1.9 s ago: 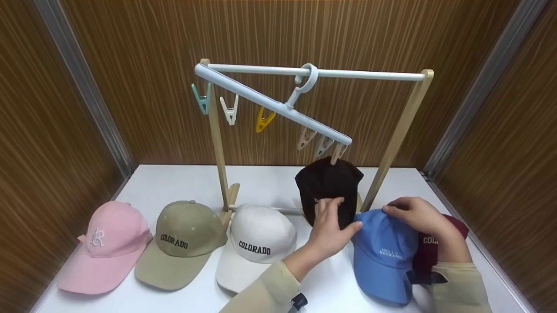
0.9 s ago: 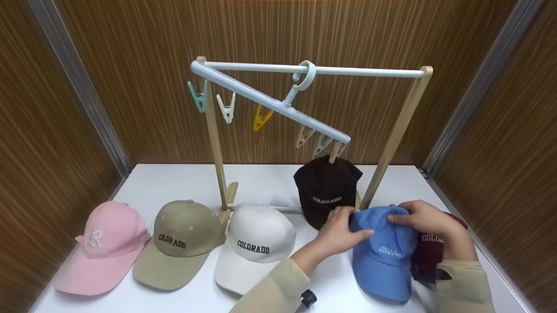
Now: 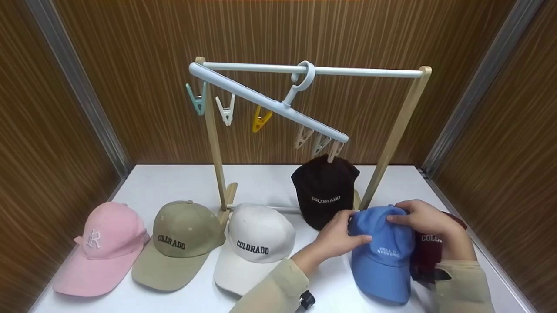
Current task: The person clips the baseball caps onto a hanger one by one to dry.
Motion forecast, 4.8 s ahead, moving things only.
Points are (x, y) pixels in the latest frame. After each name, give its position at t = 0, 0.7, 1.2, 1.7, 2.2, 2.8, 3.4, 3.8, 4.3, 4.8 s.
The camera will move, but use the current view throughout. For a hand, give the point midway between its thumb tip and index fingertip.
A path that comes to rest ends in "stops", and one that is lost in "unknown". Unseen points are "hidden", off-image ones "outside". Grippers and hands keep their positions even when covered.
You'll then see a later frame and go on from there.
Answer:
blue baseball cap: (381, 252) (382, 247) (384, 240) (383, 239) (379, 236) (373, 234) (367, 233) (361, 232) (353, 230) (345, 229)
left hand: (367, 221) (367, 218) (369, 213) (370, 210) (370, 206) (370, 205) (367, 205) (364, 205) (359, 201) (354, 199)
right hand: (391, 215) (390, 209) (390, 204) (390, 204) (387, 202) (382, 200) (376, 198) (374, 198) stops

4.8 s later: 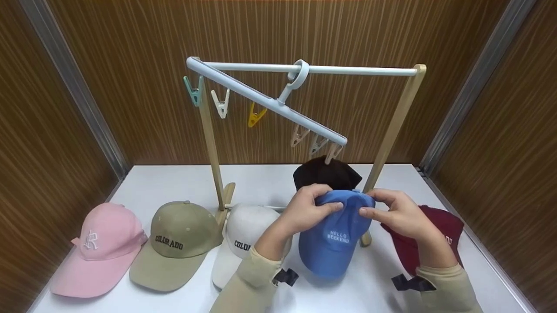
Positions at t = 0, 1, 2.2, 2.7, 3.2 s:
blue baseball cap: (333, 232) (323, 227) (308, 216) (304, 211) hidden
left hand: (345, 202) (331, 196) (312, 186) (307, 177) unknown
right hand: (363, 206) (359, 202) (337, 187) (330, 180) unknown

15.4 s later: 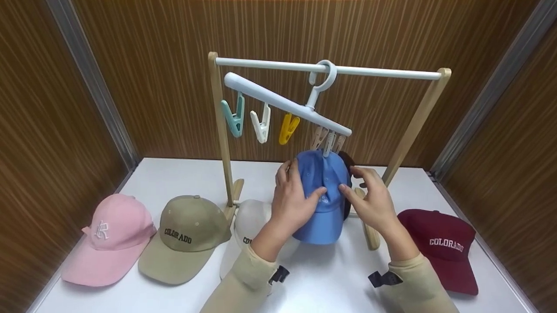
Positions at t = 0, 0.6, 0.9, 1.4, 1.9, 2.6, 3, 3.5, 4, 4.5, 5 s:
left hand: (315, 171) (323, 174) (330, 177) (350, 193) (362, 204) (371, 216) (380, 221) (386, 224) (392, 228) (392, 231) (392, 235)
right hand: (351, 175) (357, 175) (362, 176) (365, 176) (372, 182) (391, 190) (407, 192) (420, 198) (427, 206) (430, 209) (439, 211)

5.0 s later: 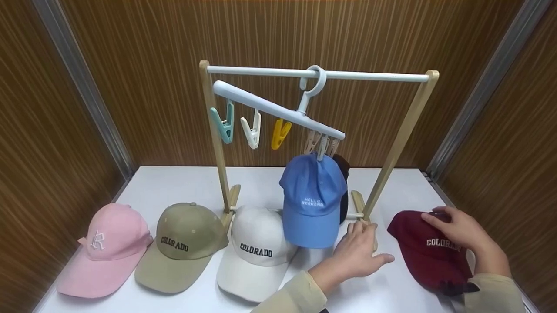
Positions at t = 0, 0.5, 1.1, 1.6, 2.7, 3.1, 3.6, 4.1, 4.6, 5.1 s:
maroon baseball cap: (432, 250) (432, 249) (432, 250) (425, 252) (417, 252) (416, 254) (409, 256) (401, 257) stops
left hand: (388, 237) (386, 238) (375, 228) (371, 228) (371, 229) (372, 230) (374, 230) (378, 235) stops
right hand: (434, 211) (444, 213) (449, 213) (437, 213) (416, 210) (414, 211) (404, 211) (396, 212) (391, 211) (391, 211)

